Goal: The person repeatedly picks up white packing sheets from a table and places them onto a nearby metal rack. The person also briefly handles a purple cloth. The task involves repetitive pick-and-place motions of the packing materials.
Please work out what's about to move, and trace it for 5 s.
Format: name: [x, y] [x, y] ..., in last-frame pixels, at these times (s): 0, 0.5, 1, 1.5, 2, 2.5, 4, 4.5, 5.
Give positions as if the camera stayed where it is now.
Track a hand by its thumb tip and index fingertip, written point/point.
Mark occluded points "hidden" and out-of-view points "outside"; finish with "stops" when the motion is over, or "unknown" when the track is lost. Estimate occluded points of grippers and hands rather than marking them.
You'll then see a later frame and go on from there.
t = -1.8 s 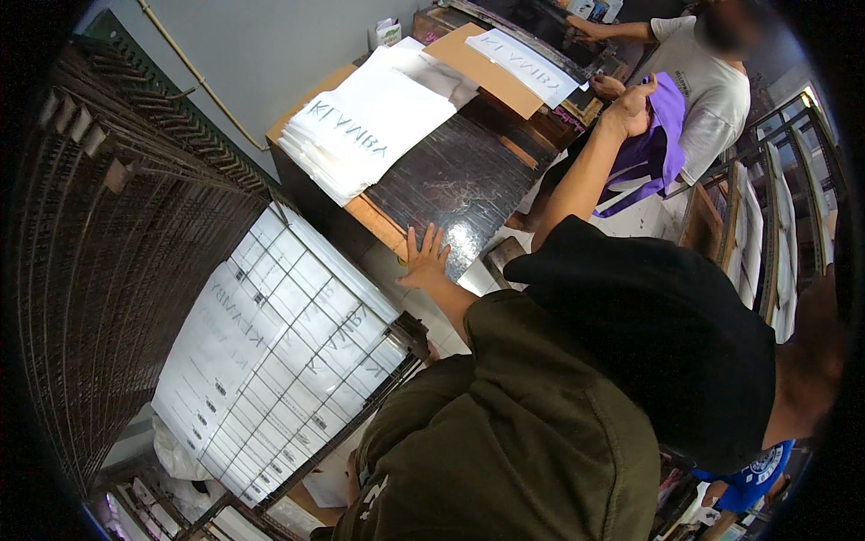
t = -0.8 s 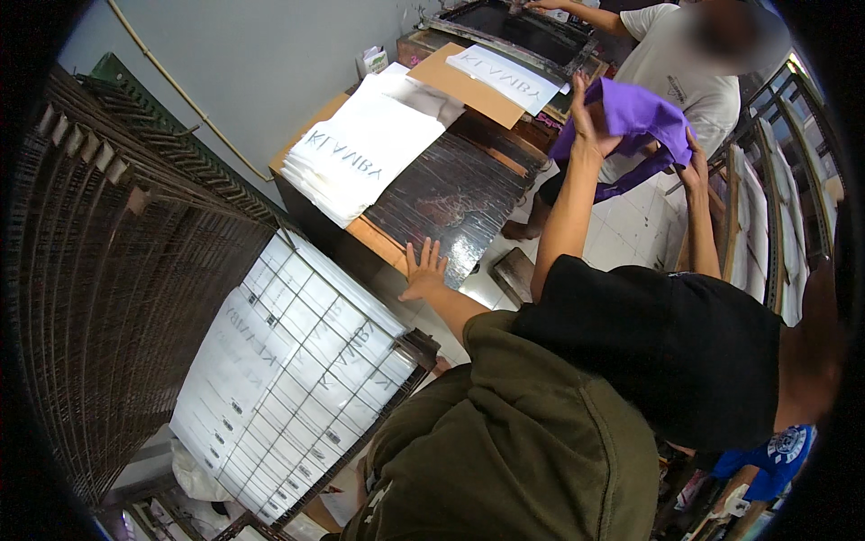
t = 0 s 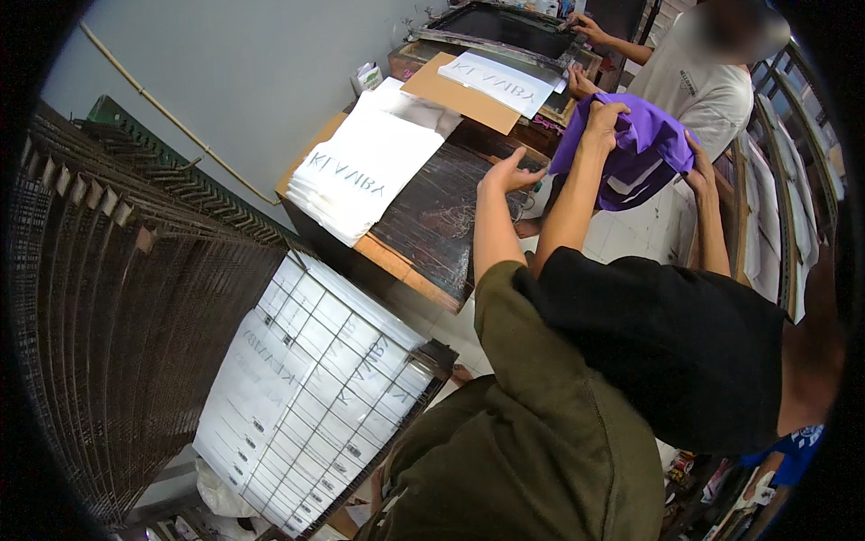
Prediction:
purple cloth bag: [638, 141] [633, 121] [555, 108] [647, 180] [718, 211] [746, 205] [632, 315] [657, 360] [657, 360]
left hand: [388, 455]/[381, 452] [385, 455]/[379, 452] [383, 455]/[378, 452] [377, 425]/[376, 425] [396, 397]/[394, 395] [412, 395]/[406, 385] [388, 434]/[382, 425] [390, 433]/[384, 422] [386, 439]/[376, 431]
right hand: [516, 147]/[541, 166] [568, 75]/[584, 82] [545, 93]/[557, 88] [587, 160]/[597, 154] [611, 207]/[617, 200] [618, 212]/[623, 201] [546, 256]/[548, 251] [526, 345]/[524, 345] [532, 268]/[506, 268]

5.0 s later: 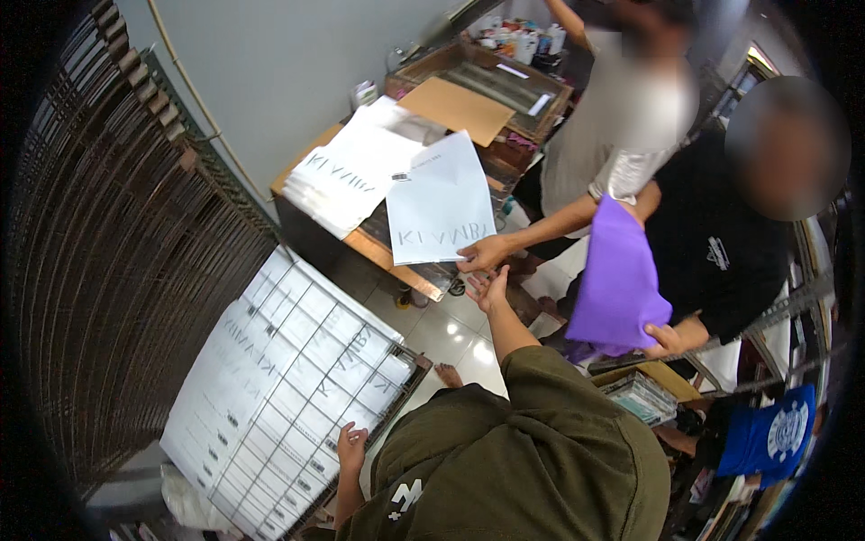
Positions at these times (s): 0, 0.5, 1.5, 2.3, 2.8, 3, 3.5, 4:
white KLAMBY printed sheet: [439, 200] [433, 234] [480, 340] [312, 392] [227, 518] [202, 472] [239, 364] [243, 360]
left hand: [365, 432]/[354, 425] [389, 446]/[377, 442] [344, 453]/[338, 444] [345, 484]/[340, 477] [379, 506]/[377, 507] [403, 509]/[406, 512] [451, 525]/[454, 530] [468, 516]/[472, 520]
right hand: [507, 266]/[483, 268] [449, 277]/[449, 279] [494, 293]/[483, 266] [338, 389]/[306, 373] [246, 471]/[230, 479] [212, 412]/[188, 418] [298, 317]/[284, 303] [290, 311]/[277, 298]

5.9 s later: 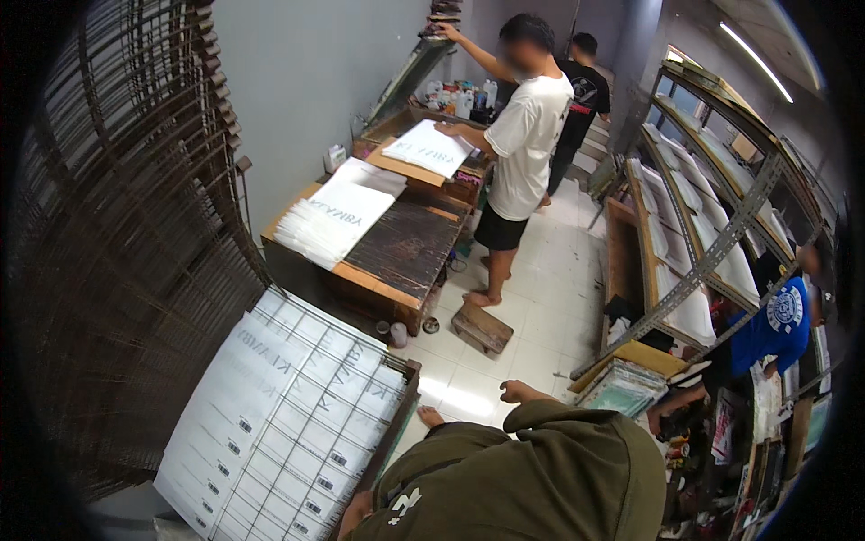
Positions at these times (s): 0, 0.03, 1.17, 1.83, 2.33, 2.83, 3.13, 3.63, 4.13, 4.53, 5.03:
left hand: [375, 492]/[371, 493] [374, 494]/[370, 496] [443, 492]/[441, 504] [402, 421]/[403, 423] [441, 452]/[433, 450] [483, 456]/[475, 448] [483, 473]/[485, 457] [441, 446]/[410, 422] [451, 473]/[436, 437] [459, 451]/[453, 414] [406, 468]/[396, 434]
right hand: [502, 398]/[501, 387] [498, 394]/[496, 383] [407, 295]/[407, 281] [406, 295]/[405, 278] [448, 303]/[436, 302] [511, 300]/[490, 310] [502, 300]/[486, 308] [484, 288]/[474, 288] [473, 306]/[464, 310] [475, 300]/[464, 312] [417, 302]/[417, 311]

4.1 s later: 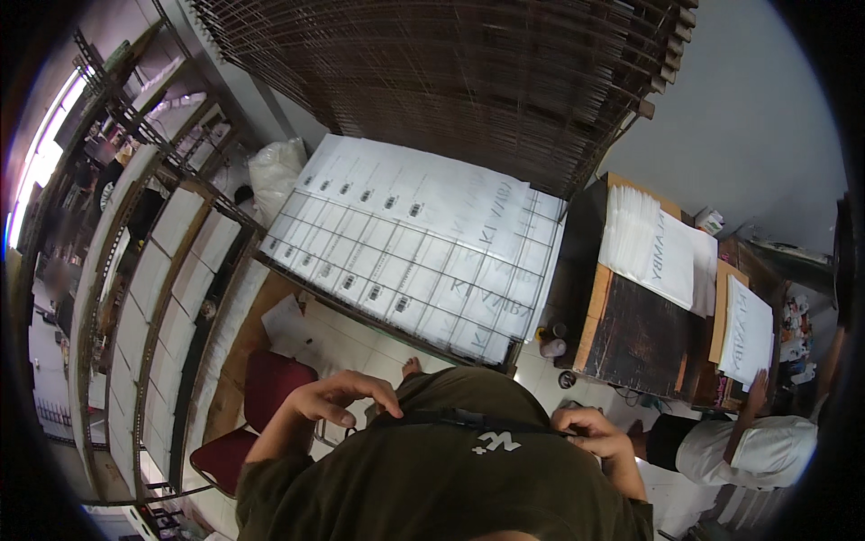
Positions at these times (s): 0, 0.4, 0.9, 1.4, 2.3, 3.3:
left hand: [349, 424]/[396, 412] [376, 433]/[427, 429] [377, 375]/[420, 365] [401, 409]/[397, 405] [470, 406]/[464, 404] [434, 387]/[422, 385]
right hand: [563, 443]/[559, 433] [574, 441]/[561, 430] [575, 373]/[565, 374] [580, 420]/[582, 420] [567, 425]/[567, 415] [557, 427]/[561, 420]

